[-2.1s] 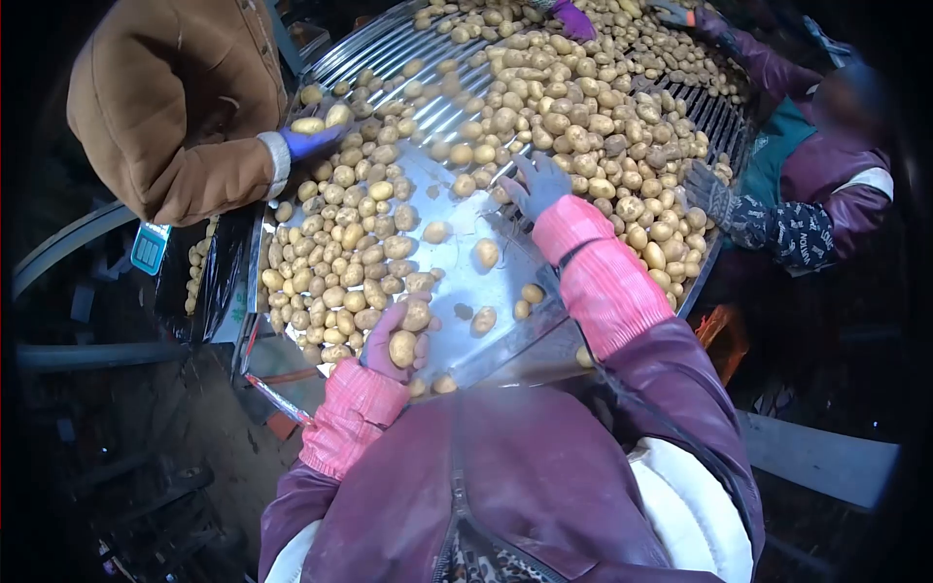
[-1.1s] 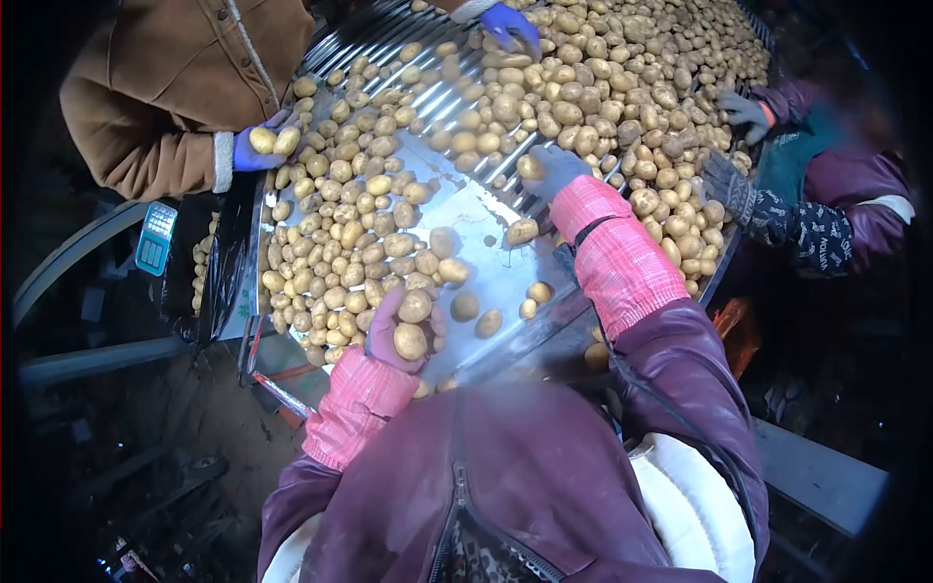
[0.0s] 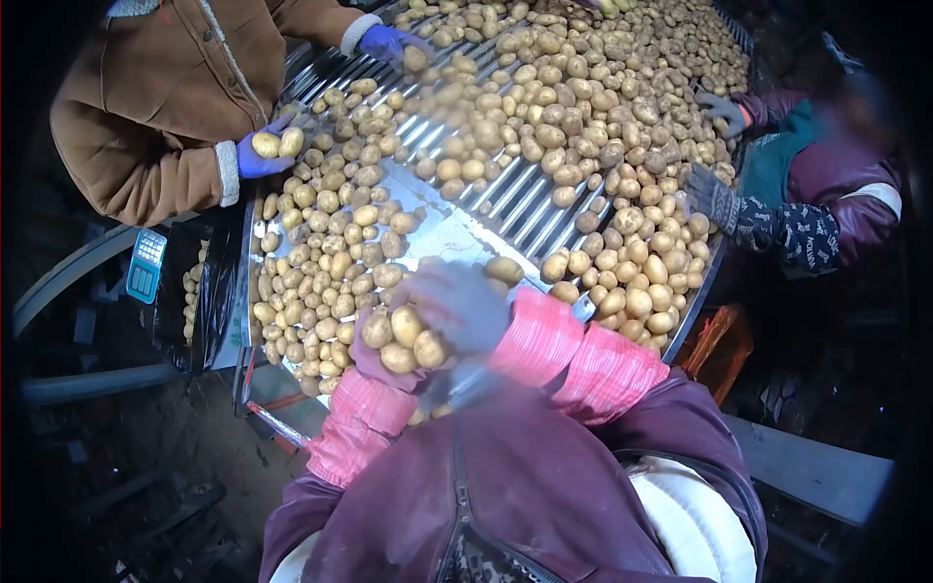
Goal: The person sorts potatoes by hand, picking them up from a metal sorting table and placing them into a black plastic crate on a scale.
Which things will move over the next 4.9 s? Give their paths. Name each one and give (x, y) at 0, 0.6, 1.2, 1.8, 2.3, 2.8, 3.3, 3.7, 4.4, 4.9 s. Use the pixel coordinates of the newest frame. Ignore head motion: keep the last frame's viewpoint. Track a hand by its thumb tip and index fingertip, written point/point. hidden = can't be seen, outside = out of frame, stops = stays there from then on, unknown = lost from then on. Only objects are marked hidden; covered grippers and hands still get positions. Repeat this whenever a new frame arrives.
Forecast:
handful of yellow potatoes: (404, 340) (427, 353) (416, 345) (463, 367) (523, 418) (641, 500) (639, 541) hidden hidden hidden
pair of yellow potatoes: hidden hidden hidden (532, 366) (620, 462) (672, 536) (630, 565) hidden hidden hidden
left hand: (401, 313)/(424, 287) (381, 302)/(422, 286) (425, 321)/(429, 299) (460, 346)/(497, 343) (567, 396)/(597, 427) (700, 503)/(685, 527) (681, 503)/(670, 515) (622, 502)/(629, 485) (471, 445)/(475, 427) (390, 376)/(414, 361)
right hand: (422, 321)/(406, 293) (532, 168)/(536, 132) (507, 178)/(502, 148) (554, 322)/(518, 315) (646, 436)/(635, 410) (690, 529)/(683, 519) (644, 557)/(643, 551) (659, 512)/(655, 509) (534, 328)/(530, 301) (460, 350)/(449, 319)

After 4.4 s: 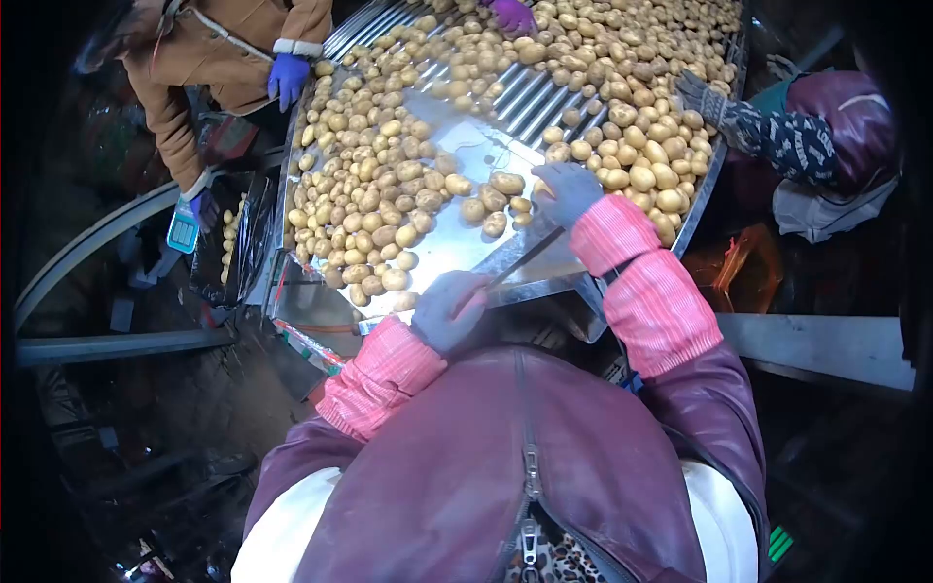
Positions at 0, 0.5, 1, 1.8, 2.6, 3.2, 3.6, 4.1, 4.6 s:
handful of yellow potatoes: hidden hidden (396, 257) (420, 273) (377, 305) (381, 298) (399, 263) (387, 263) (415, 239)
left hand: (482, 299)/(486, 280) (404, 226)/(429, 221) (397, 224)/(419, 224) (420, 238)/(437, 233) (364, 271)/(380, 264) (368, 259)/(389, 256) (362, 223)/(414, 214) (357, 241)/(389, 226) (365, 206)/(410, 196)
right hand: (540, 193)/(533, 169) (466, 188)/(457, 171) (469, 184)/(461, 174) (518, 221)/(516, 193) (450, 223)/(431, 195) (472, 150)/(453, 163) (402, 208)/(392, 202) (398, 184)/(390, 170) (402, 197)/(398, 180)

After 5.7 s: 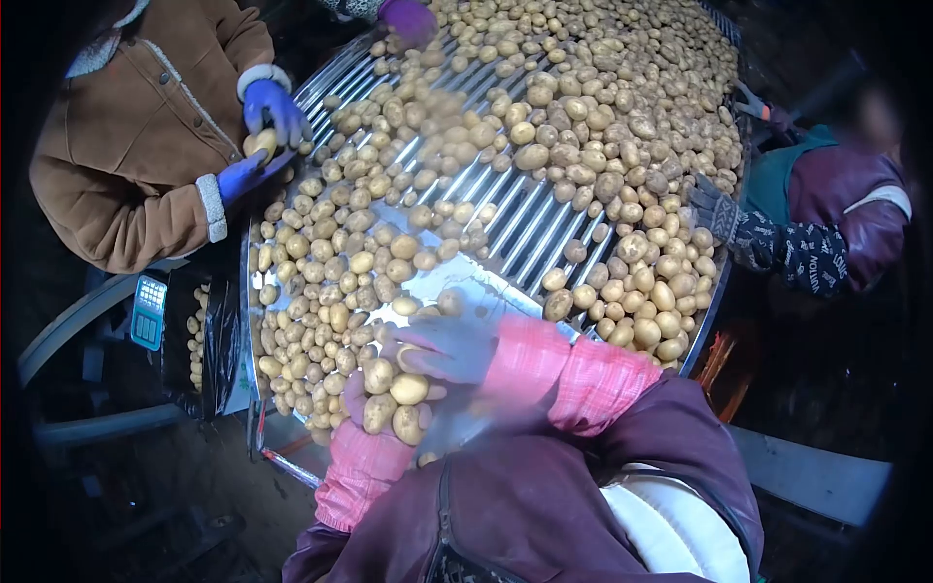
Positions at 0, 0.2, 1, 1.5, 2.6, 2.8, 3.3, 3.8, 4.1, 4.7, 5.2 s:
handful of yellow potatoes: (397, 396) (409, 391) (402, 401) (400, 403) (379, 428) (386, 435) (405, 444) (398, 449) (397, 445) (537, 455) (616, 493)
pair of yellow potatoes: hidden hidden hidden hidden hidden hidden hidden (452, 347) (458, 409) (656, 494) (670, 542)
left hand: (359, 361)/(405, 332) (385, 365)/(422, 344) (386, 394)/(421, 363) (371, 384)/(419, 358) (348, 439)/(386, 406) (351, 451)/(390, 421) (372, 474)/(411, 441) (346, 479)/(391, 447) (351, 478)/(396, 447) (585, 486)/(615, 476) (686, 513)/(682, 525)
right hand: (424, 365)/(401, 345) (494, 200)/(501, 175) (493, 222)/(482, 219) (619, 203)/(621, 188) (472, 345)/(451, 303) (588, 300)/(590, 258) (470, 348)/(454, 308) (442, 372)/(447, 323) (440, 410)/(430, 365) (691, 462)/(651, 472) (692, 532)/(678, 523)

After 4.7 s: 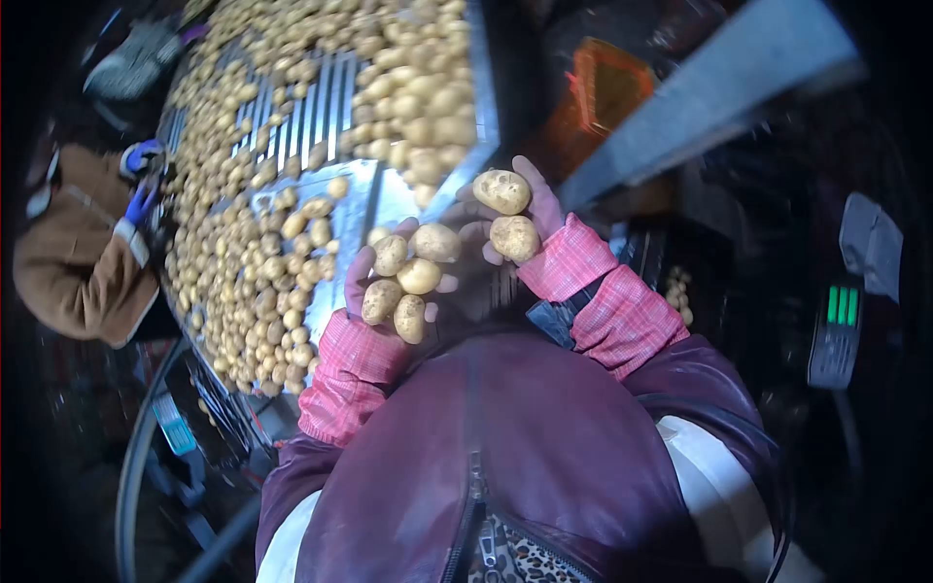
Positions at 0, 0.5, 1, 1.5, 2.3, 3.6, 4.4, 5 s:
handful of yellow potatoes: (408, 278) (563, 274) (673, 335) hidden hidden hidden hidden hidden
pair of yellow potatoes: (507, 214) (666, 288) (682, 357) hidden hidden hidden hidden hidden
few oblong yellow potatoes: hidden hidden hidden hidden hidden hidden (263, 382) (369, 263)
left hand: (362, 247)/(418, 224) (624, 228)/(648, 252) (668, 289)/(662, 299) (504, 275)/(505, 274) (389, 289)/(373, 269) (272, 248)/(264, 238) (236, 377)/(241, 350) (358, 243)/(333, 225)
right hand: (520, 154)/(465, 194) (686, 259)/(656, 258) (692, 346)/(689, 344) (645, 304)/(654, 299) (581, 181)/(573, 160) (377, 234)/(369, 224) (289, 226)/(288, 219) (356, 194)/(337, 235)

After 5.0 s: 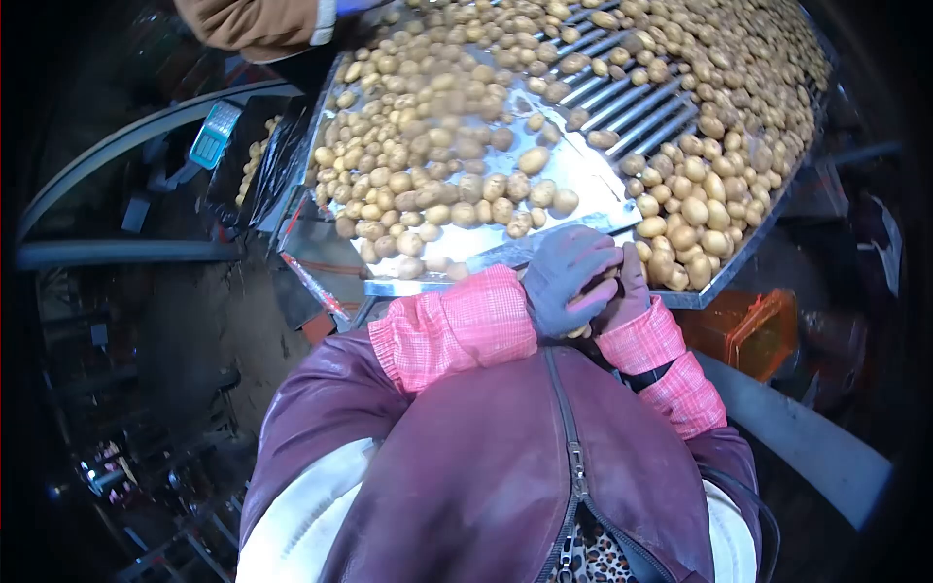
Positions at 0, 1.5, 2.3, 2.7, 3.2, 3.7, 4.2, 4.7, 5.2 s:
handful of round yellow potatoes: hidden hidden (516, 264) (506, 255) (511, 236) (508, 249) (487, 221) (486, 215) (486, 209)
left hand: (609, 290)/(617, 261) (476, 266)/(483, 244) (542, 234)/(566, 234) (524, 226)/(536, 233) (534, 240)/(536, 232) (537, 235)/(540, 235) (480, 182)/(510, 193) (472, 173)/(505, 185) (475, 163)/(520, 167)
right hand: (634, 245)/(584, 242) (552, 268)/(571, 243) (598, 263)/(608, 234) (639, 213)/(649, 190) (653, 154)/(663, 150) (612, 138)/(609, 113) (597, 139)/(608, 128) (660, 217)/(659, 175) (562, 167)/(554, 130)

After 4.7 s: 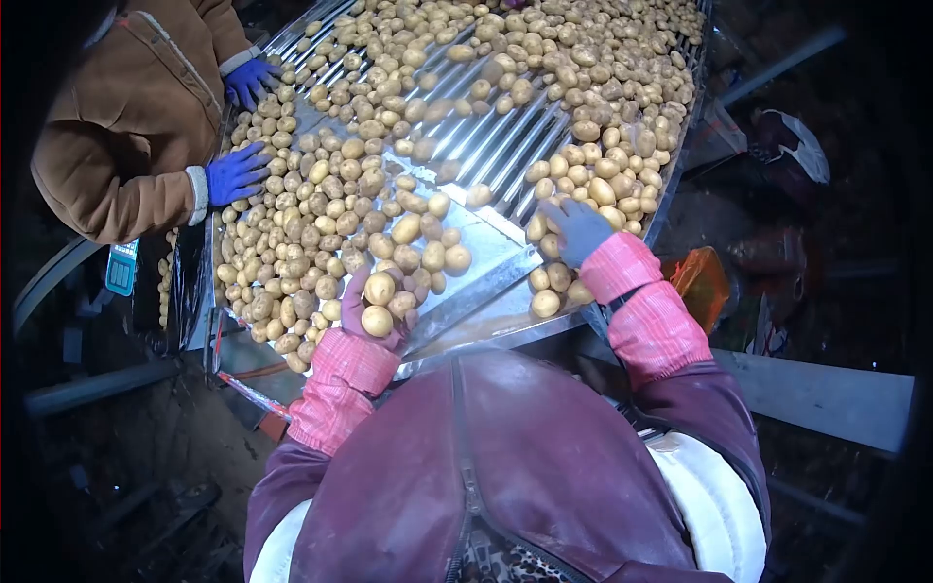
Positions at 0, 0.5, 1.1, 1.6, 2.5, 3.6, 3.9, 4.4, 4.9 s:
handful of round yellow potatoes: (385, 305) (383, 301) (386, 313) (391, 322) (392, 345) (407, 335) (416, 341) (422, 333) (403, 329)
left hand: (361, 267)/(395, 271) (360, 260)/(403, 250) (353, 275)/(401, 268) (364, 284)/(409, 276) (368, 308)/(406, 297) (393, 297)/(429, 292) (405, 294)/(449, 289) (411, 296)/(448, 300) (394, 295)/(428, 289)
right hand: (553, 243)/(542, 203) (444, 234)/(427, 200) (538, 173)/(525, 148) (483, 174)/(469, 172) (454, 208)/(459, 191) (495, 228)/(488, 207) (439, 325)/(422, 295) (530, 307)/(536, 261) (538, 302)/(538, 261)

